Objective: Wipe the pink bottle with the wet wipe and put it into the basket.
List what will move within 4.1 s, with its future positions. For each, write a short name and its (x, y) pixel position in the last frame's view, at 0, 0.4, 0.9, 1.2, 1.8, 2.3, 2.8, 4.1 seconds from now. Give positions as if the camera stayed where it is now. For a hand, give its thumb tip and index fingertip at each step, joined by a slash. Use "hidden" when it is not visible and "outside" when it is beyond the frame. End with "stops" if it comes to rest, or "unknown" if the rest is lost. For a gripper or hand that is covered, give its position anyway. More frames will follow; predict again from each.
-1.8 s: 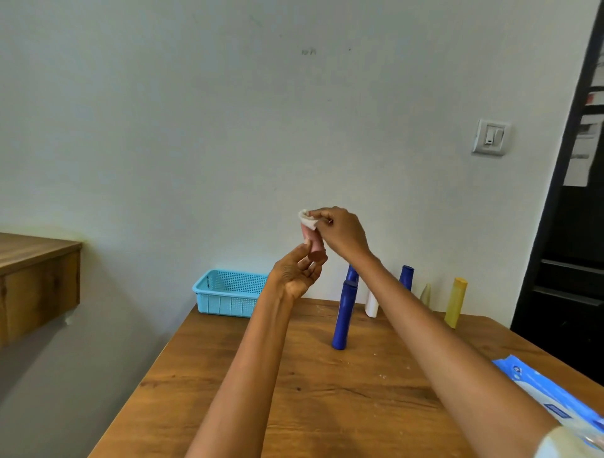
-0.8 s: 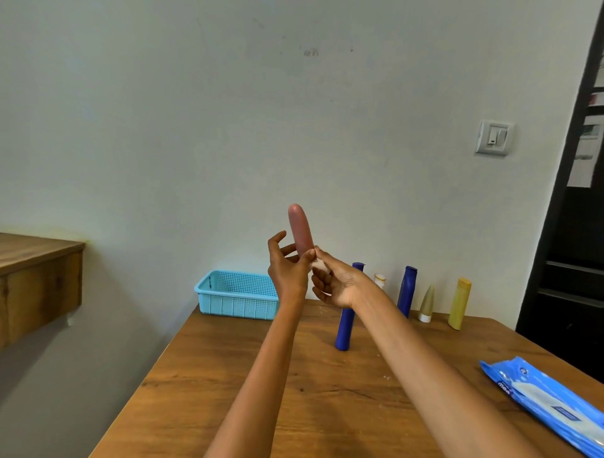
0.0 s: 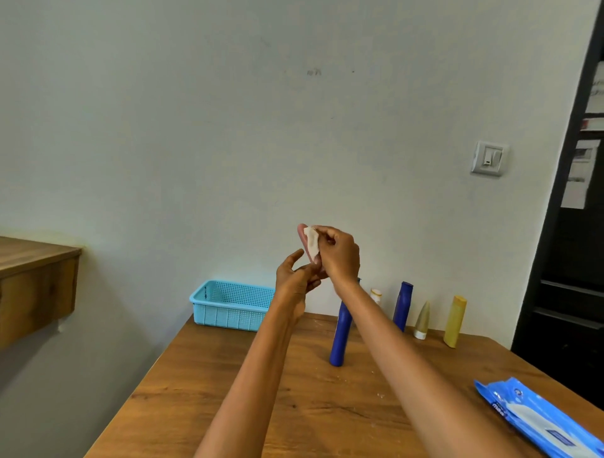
pink bottle: (305, 243) (314, 251) (313, 237) (324, 239) (324, 239) (307, 238) (305, 238) (292, 254)
white wet wipe: (311, 241) (322, 242) (326, 259) (333, 269) (339, 251) (317, 238) (315, 225) (284, 246)
left hand: (321, 266)/(305, 252) (324, 265)/(304, 252) (315, 257)/(289, 241) (326, 259)/(300, 232) (327, 259)/(308, 238) (315, 259)/(293, 241) (310, 257)/(281, 238) (297, 251)/(269, 239)
right hand: (317, 229)/(313, 227) (327, 241)/(322, 238) (339, 246)/(330, 257) (328, 242)/(325, 254) (331, 246)/(331, 249) (320, 237)/(320, 234) (312, 220)/(319, 213) (282, 240)/(284, 238)

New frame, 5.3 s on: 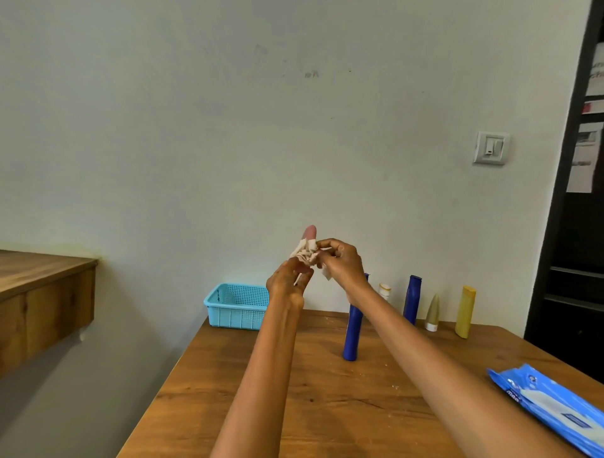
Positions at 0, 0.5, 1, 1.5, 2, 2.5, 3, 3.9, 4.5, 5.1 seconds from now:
pink bottle: (310, 237) (316, 243) (325, 243) (316, 238) (318, 242) (315, 247) (309, 246) (310, 247) (312, 250) (311, 257)
white wet wipe: (306, 252) (322, 233) (341, 244) (330, 262) (330, 232) (321, 225) (315, 249) (316, 236) (322, 283) (325, 289)
left hand: (309, 263)/(305, 260) (318, 256)/(319, 260) (321, 255)/(323, 260) (302, 247)/(309, 256) (317, 253)/(317, 261) (320, 257)/(321, 262) (314, 260)/(314, 265) (314, 258)/(313, 264) (322, 263)/(315, 261) (321, 273)/(307, 265)
right hand: (322, 252)/(313, 245) (322, 237)/(323, 230) (347, 232)/(340, 233) (332, 242)/(325, 237) (335, 235)/(331, 221) (322, 238)/(319, 220) (322, 255)/(316, 249) (322, 251)/(316, 234) (324, 268)/(319, 269) (325, 275)/(322, 281)

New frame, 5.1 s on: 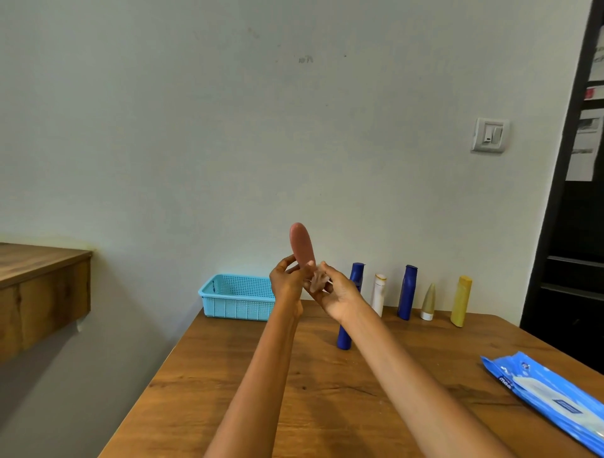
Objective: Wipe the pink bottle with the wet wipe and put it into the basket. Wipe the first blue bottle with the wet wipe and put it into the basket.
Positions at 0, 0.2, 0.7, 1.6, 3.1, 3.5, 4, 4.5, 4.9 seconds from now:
pink bottle: (302, 246) (305, 248) (292, 259) (229, 266) (229, 279) stops
white wet wipe: (318, 279) (316, 282) (310, 288) (276, 263) (275, 256) (328, 265) (373, 269) (332, 248) (323, 244)
dark blue bottle: (344, 333) (344, 333) (344, 333) (344, 333) (344, 333) (344, 333) (384, 314) (378, 272) (360, 265)
left hand: (314, 263)/(300, 254) (315, 263)/(301, 255) (303, 272)/(289, 266) (230, 273)/(221, 267) (271, 258)/(263, 251) (326, 265)/(323, 262) (359, 298)/(354, 289) (329, 254)/(335, 257) (322, 249)/(330, 254)
right hand: (317, 265)/(314, 270) (315, 275)/(311, 276) (309, 296)/(307, 285) (281, 268)/(276, 263) (277, 257)/(278, 251) (329, 261)/(325, 253) (373, 271)/(375, 261) (336, 248)/(331, 241) (330, 247)/(325, 237)

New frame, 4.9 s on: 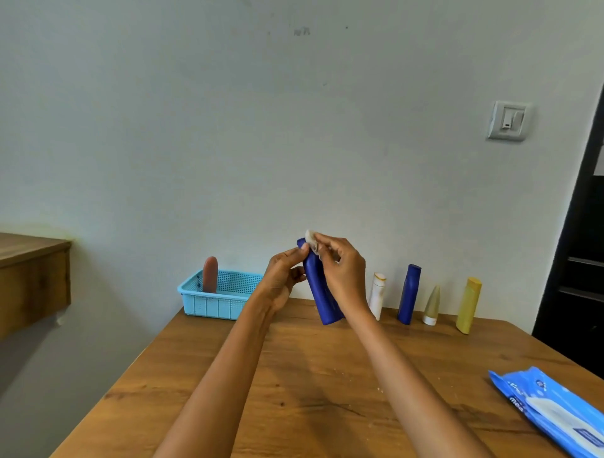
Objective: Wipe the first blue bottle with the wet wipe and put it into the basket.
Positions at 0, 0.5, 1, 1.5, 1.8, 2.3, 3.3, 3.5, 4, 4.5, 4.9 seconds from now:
white wet wipe: (311, 240) (306, 234) (298, 251) (300, 257) (321, 264) (305, 260) (312, 301) (312, 304) (325, 303) (329, 251) (324, 273)
dark blue bottle: (318, 281) (314, 275) (298, 263) (290, 259) (291, 262) (296, 259) (298, 261) (301, 261) (310, 259) (318, 270) (318, 282)
left hand: (310, 246)/(320, 252) (308, 240)/(316, 245) (293, 236)/(301, 244) (283, 231)/(290, 238) (280, 234)/(284, 239) (291, 237)/(296, 241) (288, 233)/(286, 233) (293, 234)/(287, 232) (306, 237)/(290, 233) (324, 241)/(304, 244) (322, 244)/(304, 244)
right hand: (319, 243)/(315, 232) (314, 240)/(311, 224) (297, 269)/(296, 244) (287, 284)/(295, 251) (304, 280)/(312, 254) (297, 283)/(300, 255) (322, 276)/(311, 283) (320, 289)/(314, 287) (331, 278)/(329, 273) (326, 264)/(333, 238) (324, 268)/(330, 250)

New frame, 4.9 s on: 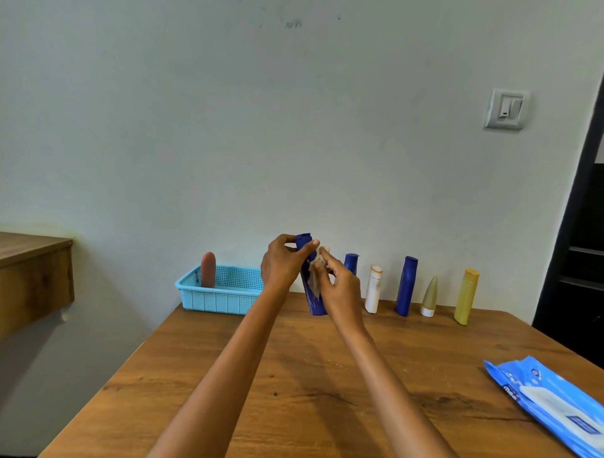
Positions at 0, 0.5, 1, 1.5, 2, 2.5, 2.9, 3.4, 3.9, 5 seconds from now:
white wet wipe: (317, 266) (336, 260) (340, 256) (341, 256) (317, 269) (317, 263) (326, 280) (309, 253) (324, 277) (315, 242)
dark blue bottle: (310, 275) (336, 286) (331, 286) (320, 283) (310, 270) (306, 261) (314, 278) (305, 259) (314, 278) (307, 266)
left hand: (315, 238)/(298, 238) (327, 249)/(328, 245) (331, 248)/(330, 238) (323, 248)/(319, 239) (305, 238)/(298, 234) (306, 235)/(295, 237) (311, 244)/(304, 241) (300, 233)/(295, 235) (310, 244)/(305, 241) (309, 238)/(300, 237)
right hand: (317, 262)/(323, 243) (341, 246)/(342, 237) (345, 243)/(349, 244) (354, 243)/(351, 241) (319, 267)/(321, 264) (308, 264)/(315, 253) (327, 267)/(324, 275) (308, 276)/(309, 251) (322, 277)/(326, 263) (313, 260)/(313, 239)

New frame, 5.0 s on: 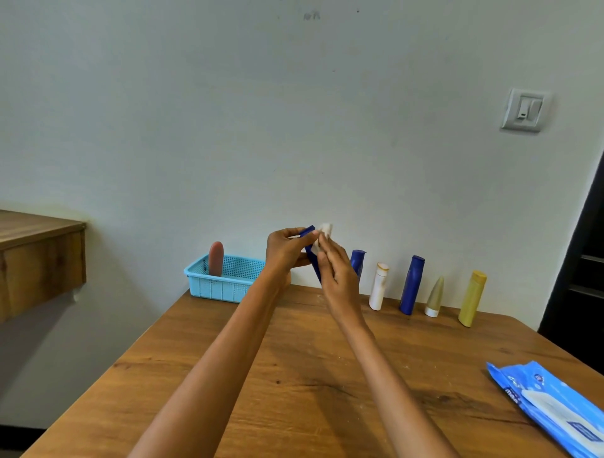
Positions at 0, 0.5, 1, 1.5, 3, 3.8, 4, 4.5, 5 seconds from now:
white wet wipe: (323, 235) (315, 261) (324, 264) (327, 276) (347, 260) (342, 283) (347, 283) (346, 253) (326, 271)
dark blue bottle: (314, 259) (290, 241) (303, 244) (312, 258) (326, 293) (322, 302) (327, 308) stops
left hand: (317, 231)/(309, 230) (277, 216)/(267, 216) (293, 219)/(285, 216) (307, 225)/(304, 219) (334, 270)/(332, 250) (324, 284)/(331, 265) (327, 285)/(328, 268) (331, 285)/(329, 264) (332, 286)/(323, 265)
right hand: (320, 253)/(321, 232) (306, 286)/(310, 255) (316, 276)/(325, 250) (323, 272)/(327, 257) (345, 256)/(347, 248) (338, 269)/(332, 268) (339, 270)/(336, 270) (341, 257)/(345, 244) (333, 276)/(324, 260)

